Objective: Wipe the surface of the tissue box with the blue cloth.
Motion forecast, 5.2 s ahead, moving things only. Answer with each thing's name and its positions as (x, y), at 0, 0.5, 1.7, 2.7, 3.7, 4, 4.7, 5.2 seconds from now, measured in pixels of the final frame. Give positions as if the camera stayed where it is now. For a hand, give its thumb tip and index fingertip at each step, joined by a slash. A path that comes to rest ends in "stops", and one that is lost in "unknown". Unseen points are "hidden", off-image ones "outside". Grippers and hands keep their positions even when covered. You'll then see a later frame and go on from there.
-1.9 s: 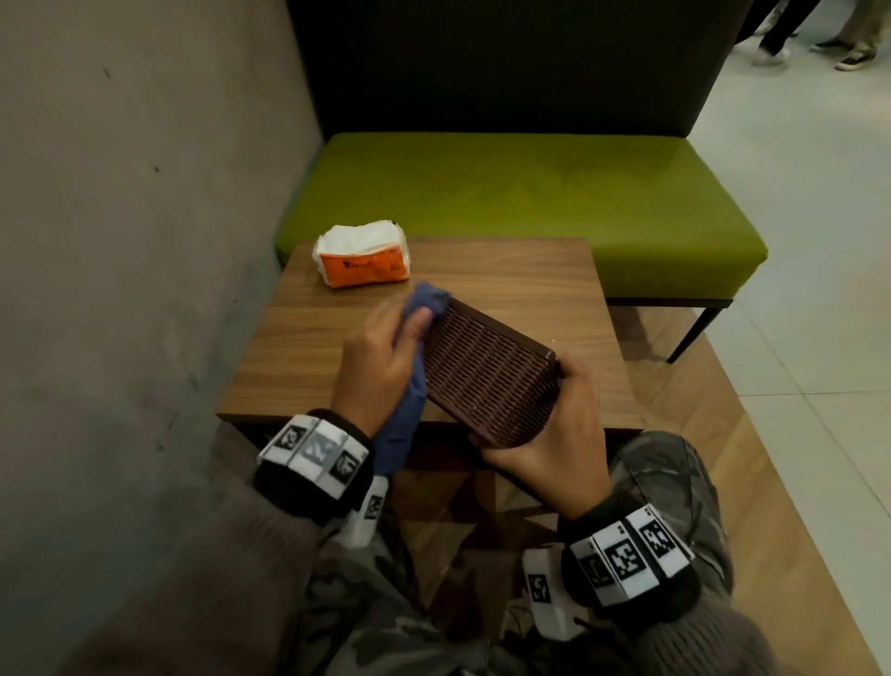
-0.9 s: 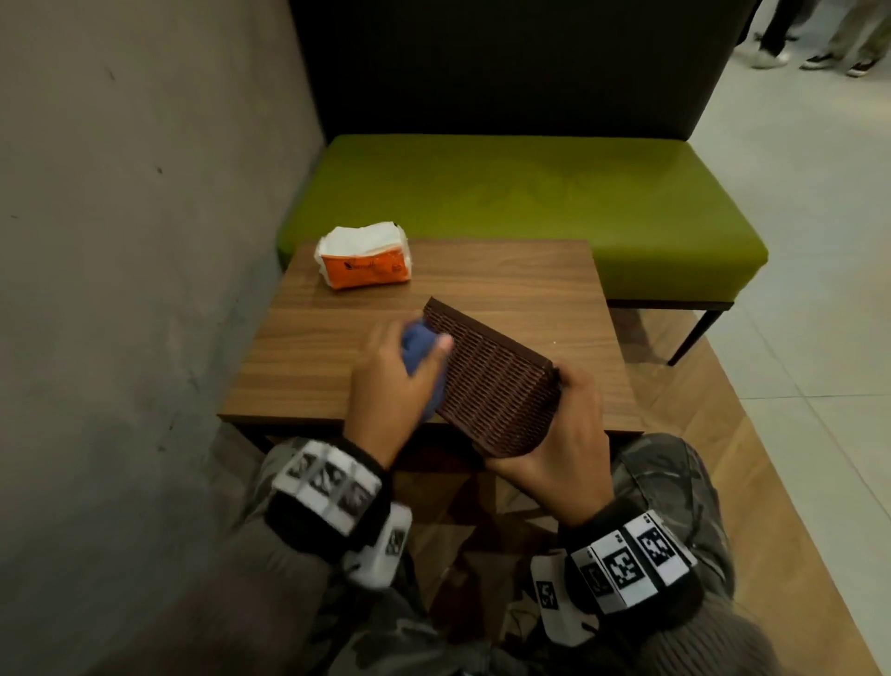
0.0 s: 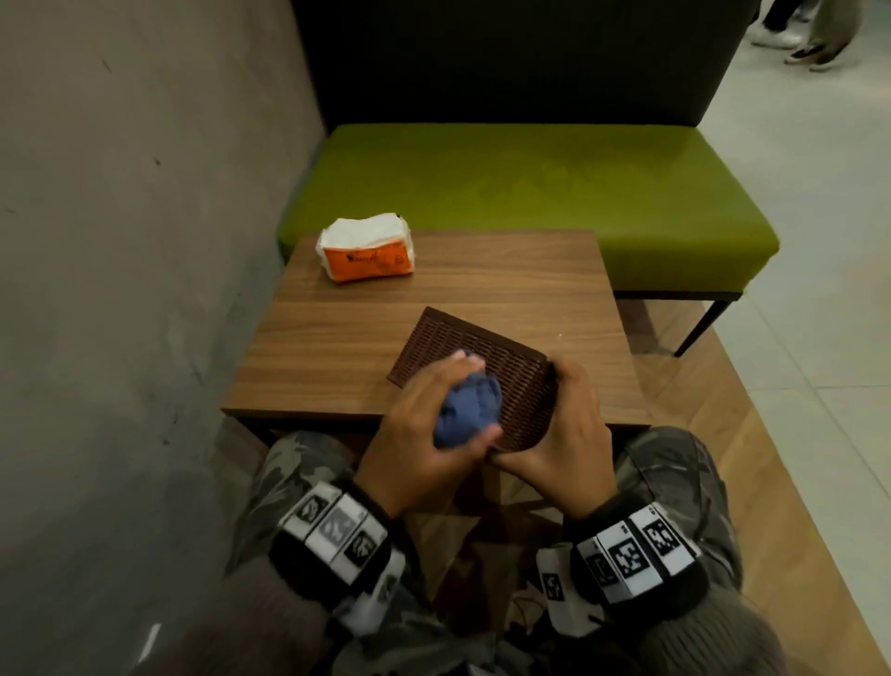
brown woven tissue box: (473, 376) (474, 408) (474, 424) (484, 356) (517, 369) (520, 412) (521, 368) (517, 375)
blue cloth: (468, 408) (464, 368) (367, 373) (451, 446) (444, 339) (534, 364) (519, 331) (492, 333)
left hand: (499, 425)/(482, 358) (495, 366)/(492, 346) (395, 359)/(390, 349) (498, 407)/(415, 310) (420, 267)/(422, 283) (544, 360)/(493, 330) (497, 363)/(513, 311) (490, 346)/(487, 309)
right hand: (484, 438)/(543, 353) (484, 452)/(527, 364) (502, 483)/(537, 381) (474, 448)/(560, 329) (505, 433)/(569, 354) (491, 441)/(541, 364) (491, 424)/(555, 341) (491, 432)/(552, 349)

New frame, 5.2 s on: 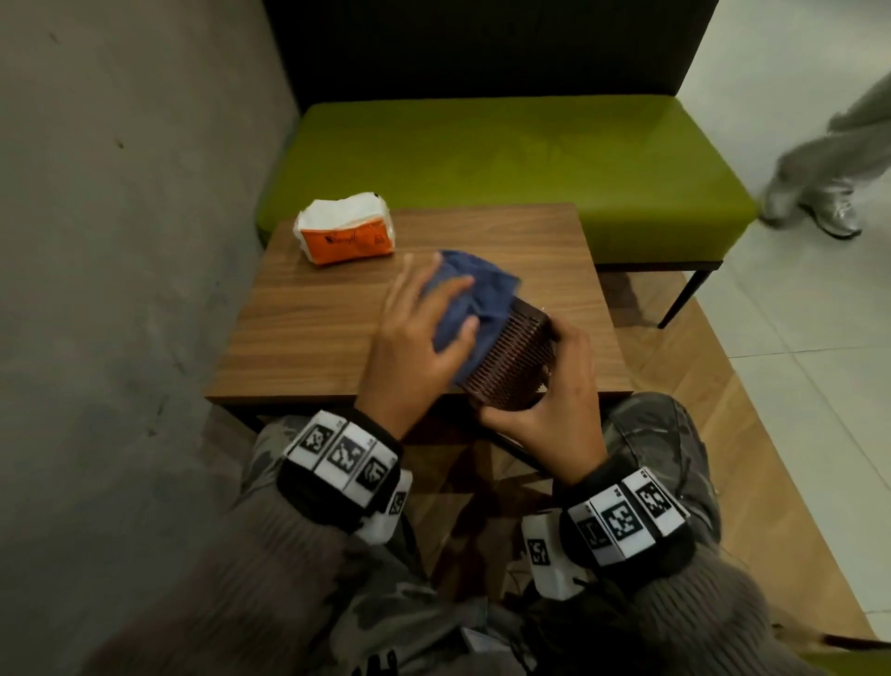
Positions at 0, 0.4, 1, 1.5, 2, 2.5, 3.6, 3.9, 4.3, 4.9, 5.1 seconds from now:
brown woven tissue box: (497, 346) (494, 352) (487, 354) (479, 364) (464, 376) (498, 345) (468, 356) (463, 345) (463, 359) (461, 351) (476, 368)
blue cloth: (471, 304) (479, 313) (446, 319) (444, 302) (410, 310) (382, 417) (412, 288) (498, 333) (465, 315) (500, 354) (418, 315)
left hand: (468, 317)/(465, 281) (471, 321)/(471, 290) (478, 329)/(461, 278) (476, 299)/(464, 280) (438, 308)/(432, 295) (421, 421)/(408, 290) (395, 243)/(397, 237) (518, 393)/(525, 349) (482, 350)/(486, 324) (507, 398)/(518, 367) (443, 338)/(443, 314)
right hand: (473, 402)/(531, 319) (473, 407)/(527, 325) (481, 418)/(531, 321) (481, 420)/(520, 319) (480, 441)/(513, 338) (514, 413)/(558, 314) (474, 425)/(529, 329) (483, 419)/(539, 332) (477, 432)/(531, 335) (487, 424)/(544, 336) (486, 437)/(538, 345)

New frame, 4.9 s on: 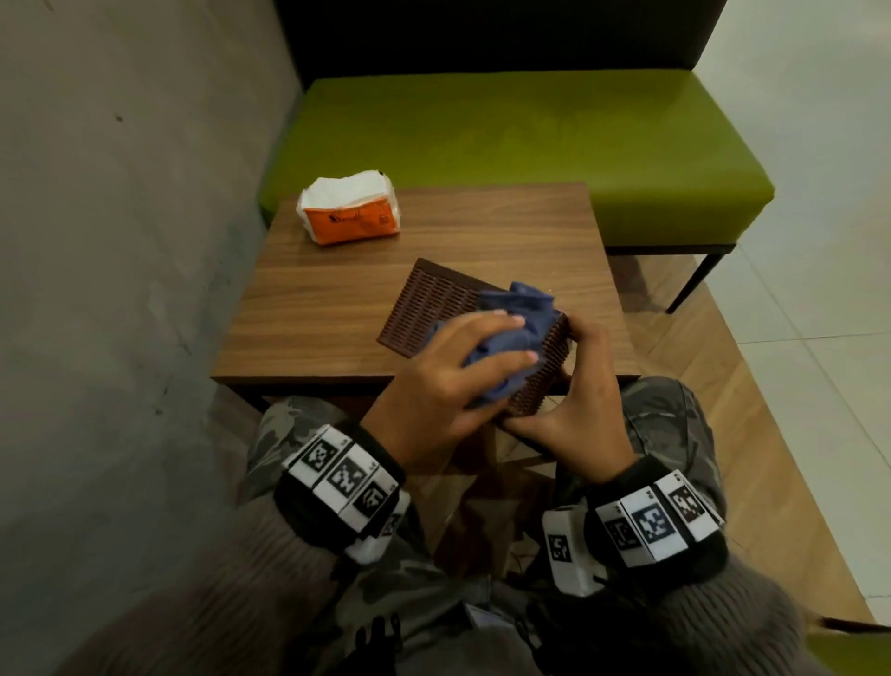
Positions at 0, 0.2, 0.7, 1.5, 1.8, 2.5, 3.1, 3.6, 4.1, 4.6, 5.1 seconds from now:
brown woven tissue box: (466, 332) (481, 349) (483, 350) (488, 339) (482, 362) (467, 381) (462, 391) (490, 344) (480, 358) (477, 364) (479, 369)
blue cloth: (507, 334) (423, 294) (412, 339) (426, 303) (467, 299) (433, 324) (452, 334) (357, 409) (392, 400) (378, 321) (480, 340)
left hand: (512, 379)/(524, 348) (448, 318)/(448, 293) (427, 364)/(431, 338) (444, 322)/(451, 304) (483, 329)/(492, 295) (460, 320)/(449, 270) (477, 331)/(469, 275) (402, 418)/(391, 272) (432, 415)/(442, 285) (383, 261)/(374, 247) (495, 365)/(495, 332)
right hand: (492, 405)/(552, 317) (491, 418)/(546, 325) (495, 422)/(555, 329) (487, 412)/(552, 320) (493, 430)/(542, 332) (485, 445)/(524, 339) (483, 451)/(518, 341) (534, 420)/(576, 298) (481, 436)/(559, 289) (474, 427)/(533, 321) (466, 430)/(527, 329)

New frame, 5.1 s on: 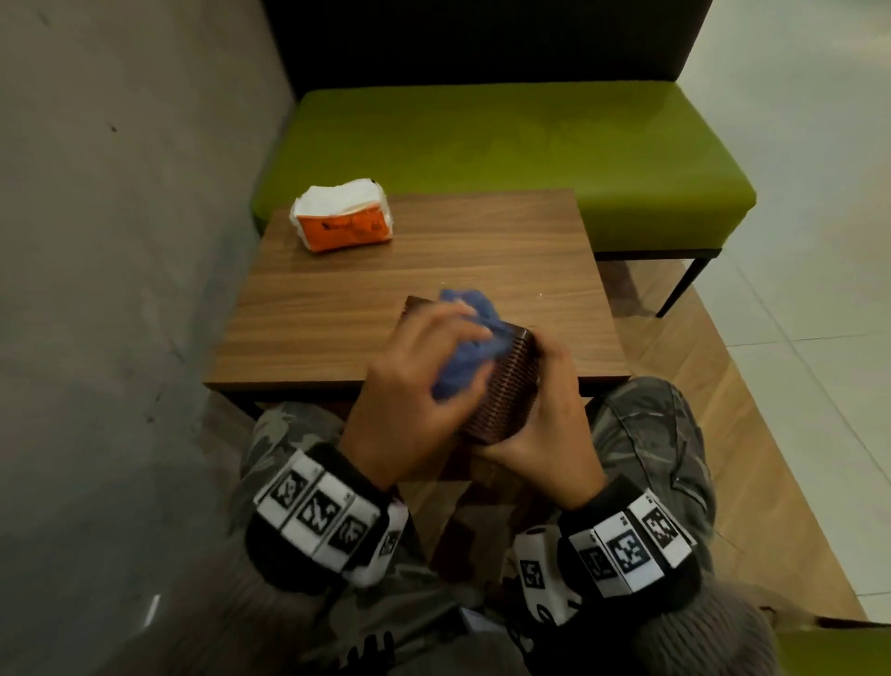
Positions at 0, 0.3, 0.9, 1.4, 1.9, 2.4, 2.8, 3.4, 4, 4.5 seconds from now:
brown woven tissue box: (471, 369) (477, 365) (482, 363) (461, 351) (477, 368) (474, 383) (473, 386) (481, 382) (495, 367) (474, 358)
blue cloth: (471, 340) (420, 324) (454, 338) (531, 359) (417, 357) (449, 335) (438, 336) (378, 350) (403, 408) (400, 347)
left hand: (486, 364)/(485, 332) (437, 335)/(434, 314) (471, 332)/(468, 305) (534, 392)/(544, 355) (433, 339)/(424, 322) (470, 329)/(476, 319) (456, 328)/(461, 319) (402, 343)/(404, 335) (450, 435)/(465, 297) (431, 294)/(406, 248)
right hand: (458, 429)/(516, 330) (464, 422)/(524, 321) (460, 415)/(518, 324) (477, 418)/(533, 328) (472, 421)/(525, 328) (474, 423)/(514, 328) (477, 427)/(514, 328) (489, 436)/(540, 331) (515, 440)/(573, 302) (479, 421)/(544, 320)

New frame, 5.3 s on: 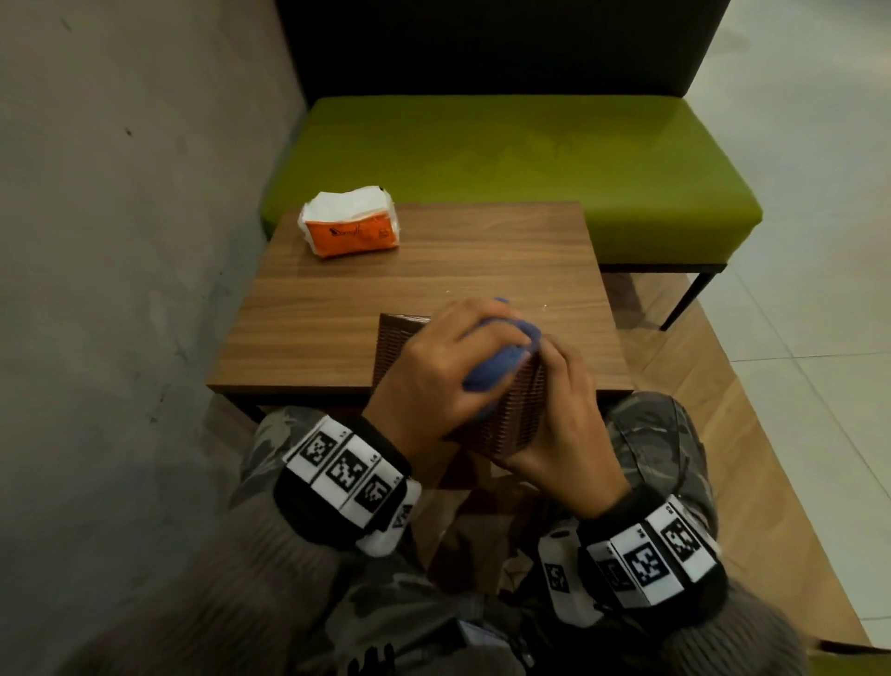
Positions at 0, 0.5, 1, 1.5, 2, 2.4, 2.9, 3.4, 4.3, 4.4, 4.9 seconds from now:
brown woven tissue box: (462, 387) (491, 368) (475, 315) (503, 349) (520, 360) (522, 352) (514, 347) (506, 336) (508, 343) (513, 345) (501, 362)
blue cloth: (500, 355) (366, 435) (393, 417) (387, 420) (457, 383) (405, 344) (492, 417) (446, 367) (500, 423) (489, 415) (425, 387)
left hand: (518, 357)/(519, 338) (367, 319)/(423, 365) (406, 338)/(427, 346) (401, 339)/(393, 316) (457, 421)/(477, 375) (422, 376)/(427, 336) (499, 461)/(518, 421) (466, 400)/(474, 364) (511, 445)/(522, 411) (500, 444)/(511, 409) (445, 384)/(442, 348)
right hand: (475, 423)/(522, 336) (518, 433)/(556, 347) (543, 393)/(574, 307) (531, 371)/(531, 354) (541, 375)/(564, 360) (537, 374)/(563, 353) (529, 365)/(551, 364) (523, 361)/(549, 360) (522, 361)/(546, 367) (528, 367)/(560, 360) (520, 389)/(551, 367)

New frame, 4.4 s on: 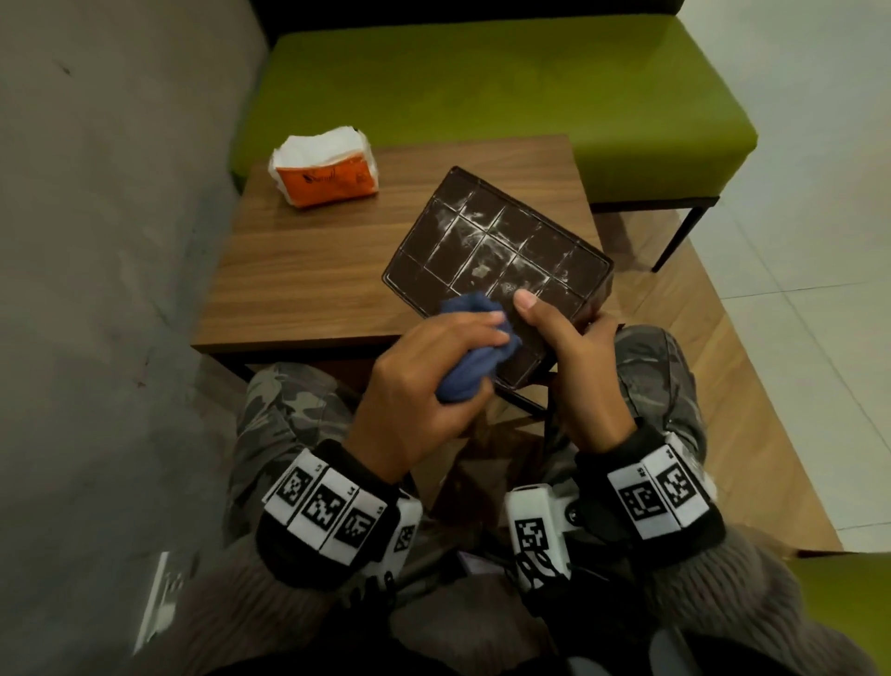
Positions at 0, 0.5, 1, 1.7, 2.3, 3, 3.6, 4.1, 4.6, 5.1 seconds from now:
brown woven tissue box: (498, 275) (488, 294) (490, 298) (466, 259) (517, 295) (504, 304) (507, 291) (514, 291) stops
blue cloth: (476, 344) (409, 320) (467, 354) (379, 408) (391, 320) (430, 334) (465, 365) (419, 341) (476, 399) (466, 387)
left hand: (489, 373)/(498, 336) (429, 315)/(424, 279) (480, 375)/(490, 338) (406, 311)/(426, 306) (388, 272)/(368, 250) (459, 361)/(409, 305) (473, 377)/(475, 332) (432, 353)/(439, 317) (484, 411)/(495, 376) (475, 397)/(483, 371)
right hand: (515, 292)/(548, 291) (507, 315)/(540, 298) (507, 315)/(536, 311) (573, 281)/(569, 259) (545, 316)/(553, 309) (527, 328)/(557, 310) (536, 317)/(548, 309) (539, 317)/(564, 297) stops

